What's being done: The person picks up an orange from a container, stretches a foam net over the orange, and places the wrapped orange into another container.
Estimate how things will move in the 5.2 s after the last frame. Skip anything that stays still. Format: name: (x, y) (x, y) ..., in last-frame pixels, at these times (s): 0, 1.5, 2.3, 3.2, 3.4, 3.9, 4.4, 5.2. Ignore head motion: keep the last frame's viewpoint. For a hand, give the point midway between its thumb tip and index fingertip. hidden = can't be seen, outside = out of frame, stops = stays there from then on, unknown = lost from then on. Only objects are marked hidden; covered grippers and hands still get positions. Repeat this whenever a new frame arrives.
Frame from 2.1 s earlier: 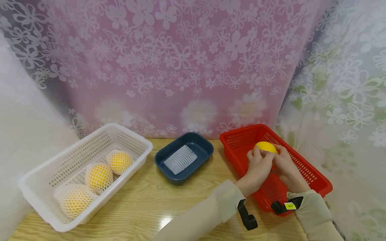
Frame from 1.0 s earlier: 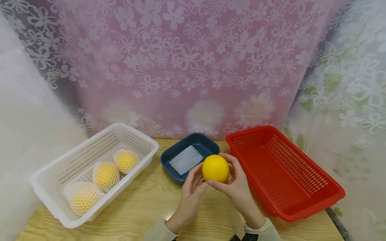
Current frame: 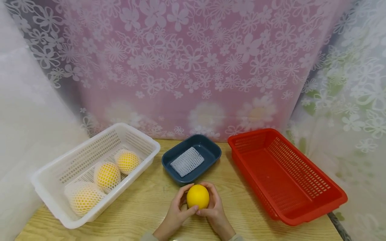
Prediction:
left hand: (199, 194) (198, 191) (205, 203) (202, 197) (201, 197) (203, 200) stops
right hand: (203, 197) (200, 192) (205, 188) (207, 189) (208, 186) (199, 158) (194, 162) (199, 157)

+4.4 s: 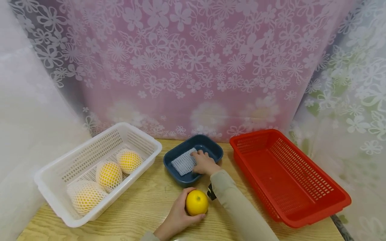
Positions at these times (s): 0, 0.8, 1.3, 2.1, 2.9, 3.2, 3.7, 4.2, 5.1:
white foam net: (186, 162) (186, 160) (191, 146) (207, 175) (205, 181) (205, 195) (206, 200) (215, 206) (198, 218)
left hand: (204, 200) (204, 201) (204, 200) (204, 197) (201, 195) (196, 190) (199, 186) (202, 195) (187, 194)
right hand: (195, 162) (200, 157) (203, 155) (209, 181) (208, 185) (207, 190) (203, 194) (210, 189) (210, 195)

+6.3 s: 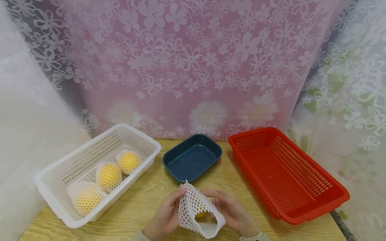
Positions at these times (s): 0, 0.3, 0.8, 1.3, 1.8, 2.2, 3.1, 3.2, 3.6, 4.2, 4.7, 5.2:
orange: (198, 206) (198, 206) (198, 206) (198, 206) (197, 204) (197, 203) (197, 205) (198, 204) (197, 204) (194, 202) (191, 199) (190, 198)
white foam net: (198, 211) (198, 203) (198, 200) (198, 202) (197, 203) (197, 202) (197, 205) (198, 205) (198, 204) (195, 204) (192, 200) (192, 200)
left hand: (192, 190) (192, 187) (191, 187) (190, 190) (191, 193) (191, 192) (195, 191) (199, 195) (203, 202) (201, 202) (196, 196) (196, 198)
right hand: (211, 192) (214, 188) (214, 183) (210, 185) (208, 189) (208, 190) (207, 190) (207, 190) (207, 192) (205, 193) stops

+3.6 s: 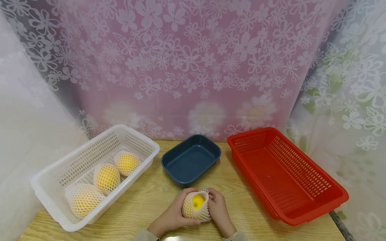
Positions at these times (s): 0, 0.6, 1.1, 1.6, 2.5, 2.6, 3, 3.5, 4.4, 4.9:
orange: (196, 206) (193, 204) (190, 200) (189, 200) (188, 199) (187, 198) (186, 198) (185, 198) (183, 198) (182, 200)
white foam net: (197, 206) (194, 205) (191, 201) (191, 201) (190, 201) (190, 200) (189, 200) (188, 200) (187, 200) (185, 201)
left hand: (202, 203) (200, 203) (195, 197) (195, 199) (194, 197) (194, 196) (191, 195) (190, 197) (187, 189) (186, 189)

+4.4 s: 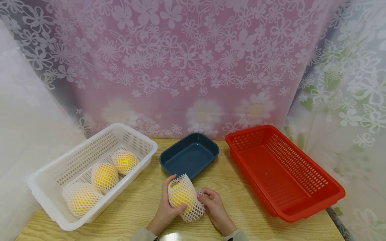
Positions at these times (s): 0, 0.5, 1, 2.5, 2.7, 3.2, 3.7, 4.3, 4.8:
orange: (182, 197) (180, 198) (179, 200) (185, 200) (186, 198) (189, 193) stops
white foam net: (185, 198) (183, 199) (181, 201) (185, 200) (186, 198) (189, 194) (192, 190) stops

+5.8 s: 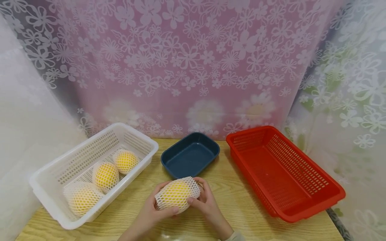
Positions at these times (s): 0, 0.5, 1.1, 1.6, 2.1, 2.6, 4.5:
orange: (177, 195) (160, 187) (129, 176) (103, 169) (85, 166) (76, 161) (76, 178)
white foam net: (177, 195) (160, 187) (129, 176) (103, 169) (86, 165) (78, 161) (77, 178)
left hand: (180, 194) (162, 185) (133, 172) (106, 164) (93, 162) (84, 159) (82, 169)
right hand: (194, 187) (177, 178) (148, 165) (124, 160) (110, 155) (105, 158) (100, 173)

